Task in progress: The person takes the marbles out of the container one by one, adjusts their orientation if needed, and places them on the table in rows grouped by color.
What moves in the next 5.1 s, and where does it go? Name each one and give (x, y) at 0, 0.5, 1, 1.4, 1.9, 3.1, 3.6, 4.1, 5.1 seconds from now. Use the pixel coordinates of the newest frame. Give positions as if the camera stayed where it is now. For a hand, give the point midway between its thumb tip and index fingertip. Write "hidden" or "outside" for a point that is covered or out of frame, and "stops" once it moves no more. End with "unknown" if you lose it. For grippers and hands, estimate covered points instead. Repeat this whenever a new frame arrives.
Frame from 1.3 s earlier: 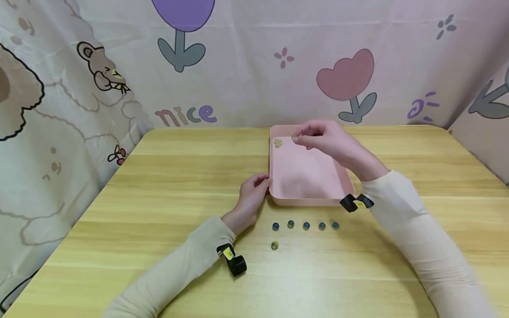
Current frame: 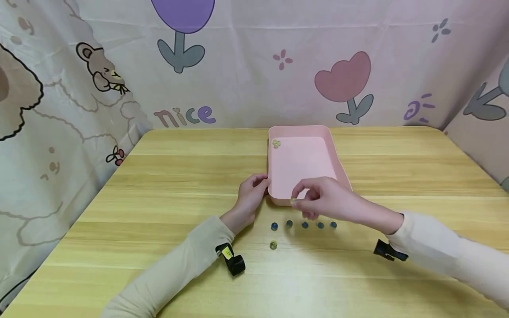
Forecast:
yellow glass marble: (294, 202) (297, 229) (293, 247) (291, 244) (294, 251) (289, 245) stops
right hand: (290, 205) (291, 234) (289, 255) (287, 253) (289, 258) (284, 252) (285, 251) (285, 251) (290, 195)

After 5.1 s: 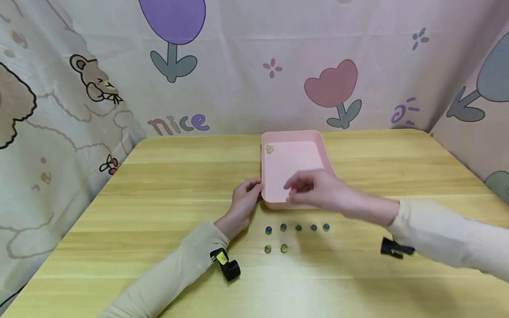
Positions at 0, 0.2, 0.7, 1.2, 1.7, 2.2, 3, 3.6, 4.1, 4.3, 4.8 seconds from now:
yellow glass marble: (269, 151) (269, 151) (269, 151) (269, 151) (269, 151) (269, 151) (269, 153) (268, 128) (271, 122) (277, 127) (285, 159)
right hand: (282, 199) (278, 169) (266, 151) (266, 149) (269, 144) (266, 148) (269, 149) (265, 128) (267, 123) (273, 127) (282, 159)

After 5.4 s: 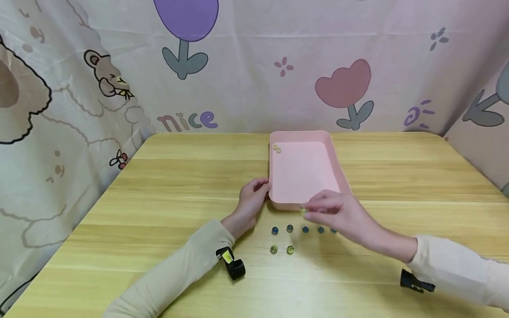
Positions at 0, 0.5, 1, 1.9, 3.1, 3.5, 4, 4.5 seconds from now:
yellow glass marble: (304, 211) (310, 258) (308, 252) stops
right hand: (300, 214) (304, 261) (302, 260) (300, 256) (316, 253) (309, 206) (297, 157) (286, 135)

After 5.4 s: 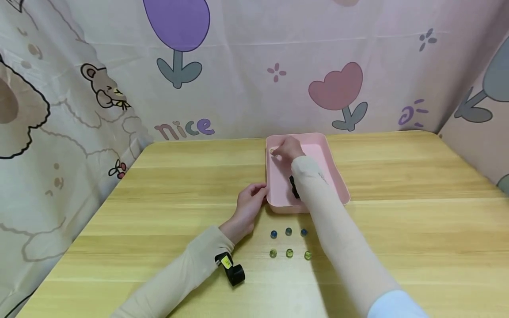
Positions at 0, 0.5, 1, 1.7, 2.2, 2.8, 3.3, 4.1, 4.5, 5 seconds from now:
yellow glass marble: (275, 154) (277, 154) (278, 139) (280, 126) (284, 121) (288, 128) (297, 143) (309, 184) (312, 211) (331, 232)
right hand: (271, 153) (272, 155) (274, 139) (277, 126) (280, 120) (284, 126) (293, 144) (305, 188) (309, 213) (327, 236)

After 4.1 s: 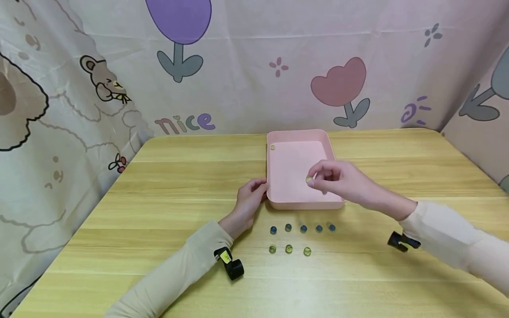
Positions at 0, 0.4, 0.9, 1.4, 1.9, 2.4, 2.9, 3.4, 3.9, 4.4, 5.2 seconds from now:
yellow glass marble: (309, 180) (313, 207) (331, 228) (325, 246) (323, 248) stops
right hand: (306, 184) (309, 210) (327, 232) (321, 251) (318, 253) (317, 255) (318, 256) (320, 258) (330, 242) (296, 155) (285, 129)

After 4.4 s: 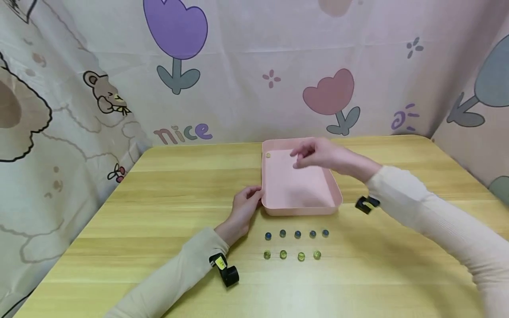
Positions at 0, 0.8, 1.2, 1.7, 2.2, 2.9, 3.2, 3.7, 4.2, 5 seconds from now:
yellow glass marble: (268, 155) (268, 155) (268, 155) (268, 155) (266, 158) (272, 148) (266, 140) (268, 135) (265, 148) (276, 167)
right hand: (289, 161) (279, 138) (266, 146) (264, 153) (266, 157) (270, 149) (266, 142) (267, 136) (262, 149) (271, 170)

